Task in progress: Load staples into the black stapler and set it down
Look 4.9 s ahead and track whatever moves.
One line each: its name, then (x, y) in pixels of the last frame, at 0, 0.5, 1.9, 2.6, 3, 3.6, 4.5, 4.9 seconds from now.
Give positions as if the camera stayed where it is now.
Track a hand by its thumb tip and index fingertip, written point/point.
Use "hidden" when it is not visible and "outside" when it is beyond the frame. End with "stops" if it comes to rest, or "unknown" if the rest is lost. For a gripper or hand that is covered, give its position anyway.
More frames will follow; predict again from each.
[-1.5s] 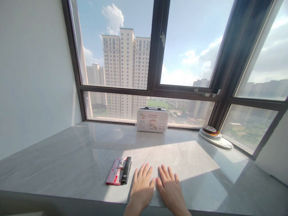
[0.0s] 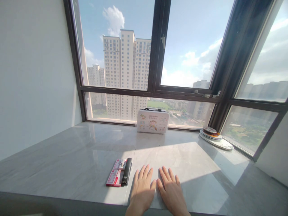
black stapler: (127, 172) (127, 172) (127, 172) (127, 172) (133, 174) (152, 169) (159, 169) (159, 169)
pink staple box with red logo: (118, 179) (118, 179) (118, 179) (118, 179) (118, 179) (118, 179) (147, 194) (159, 187)
left hand: (155, 181)/(153, 169) (154, 181)/(153, 168) (154, 181)/(155, 168) (152, 185)/(154, 171) (132, 206)/(136, 199) (148, 188)/(147, 175) (147, 197)/(150, 188) (150, 190)/(152, 178)
right hand: (160, 181)/(160, 169) (160, 181)/(159, 169) (161, 180)/(161, 168) (154, 175)/(153, 169) (131, 170)/(132, 159) (154, 159)/(153, 155) (156, 184)/(158, 194) (168, 181)/(170, 185)

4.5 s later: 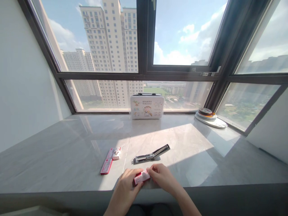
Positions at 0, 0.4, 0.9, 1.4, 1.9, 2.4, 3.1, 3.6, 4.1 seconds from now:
black stapler: (151, 156) (151, 156) (151, 156) (151, 156) (151, 156) (151, 157) (154, 157) (144, 159) (154, 155)
pink staple box with red logo: (142, 177) (154, 170) (143, 171) (154, 170) (152, 170) stops
left hand: (140, 181)/(144, 173) (143, 175)/(145, 164) (145, 175)/(146, 166) (144, 172)/(145, 165) (139, 163)/(136, 158) (140, 165)/(140, 162) (142, 165)/(141, 161) (138, 166)/(139, 164) (145, 180)/(158, 176)
right hand: (149, 169)/(152, 177) (161, 165)/(164, 168) (148, 170)/(150, 167) (162, 174)/(160, 165) (152, 171)/(152, 167) (144, 159)/(143, 159) (163, 154)/(162, 157) (145, 161)/(147, 158) (153, 154)/(156, 153)

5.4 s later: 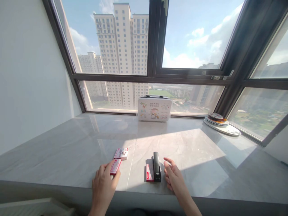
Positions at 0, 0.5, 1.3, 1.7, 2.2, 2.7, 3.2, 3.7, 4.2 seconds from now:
pink staple box: (115, 166) (130, 173) (151, 170) (152, 175) (152, 175) (152, 175) (152, 175) (152, 175) (152, 178)
pink staple box: (117, 154) (117, 154) (117, 154) (117, 154) (133, 171) (150, 169) stops
small white staple box: (124, 154) (124, 154) (124, 154) (124, 154) (124, 154) (124, 154) (124, 154) (147, 156) (149, 156)
left hand: (115, 170)/(115, 161) (133, 180)/(132, 169) (158, 182)/(154, 159) (114, 158)/(118, 150) (133, 178)/(130, 162) (151, 181)/(152, 160) (120, 146)/(119, 154) (145, 154)/(143, 161) (149, 154)/(146, 166)
right hand: (166, 160)/(164, 159) (161, 165)/(162, 159) (159, 166)/(158, 163) (161, 164)/(160, 162) (156, 174)/(159, 163) (156, 183)/(155, 170) (154, 185)/(156, 171) (155, 184)/(154, 168) (155, 184)/(153, 170)

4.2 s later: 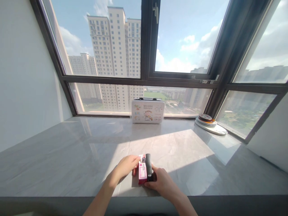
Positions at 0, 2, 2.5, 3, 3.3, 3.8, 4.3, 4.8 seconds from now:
black stapler: (149, 167) (197, 165) stops
pink staple box: (143, 181) (193, 175) stops
pink staple box: (143, 171) (192, 168) stops
small white staple box: (142, 159) (185, 157) stops
left hand: (141, 157)/(138, 169) (185, 165)/(184, 170) (185, 163)/(186, 170) (186, 164)/(186, 170) (187, 166)/(186, 173) (174, 163)/(174, 167) (139, 168)/(140, 157) (140, 167)/(140, 156)
right hand: (147, 186)/(146, 172) (199, 180)/(197, 169) (200, 181)/(192, 170) (198, 180)/(195, 173) (198, 181)/(194, 174) (204, 174)/(203, 158) (154, 169)/(155, 156) (154, 169)/(154, 157)

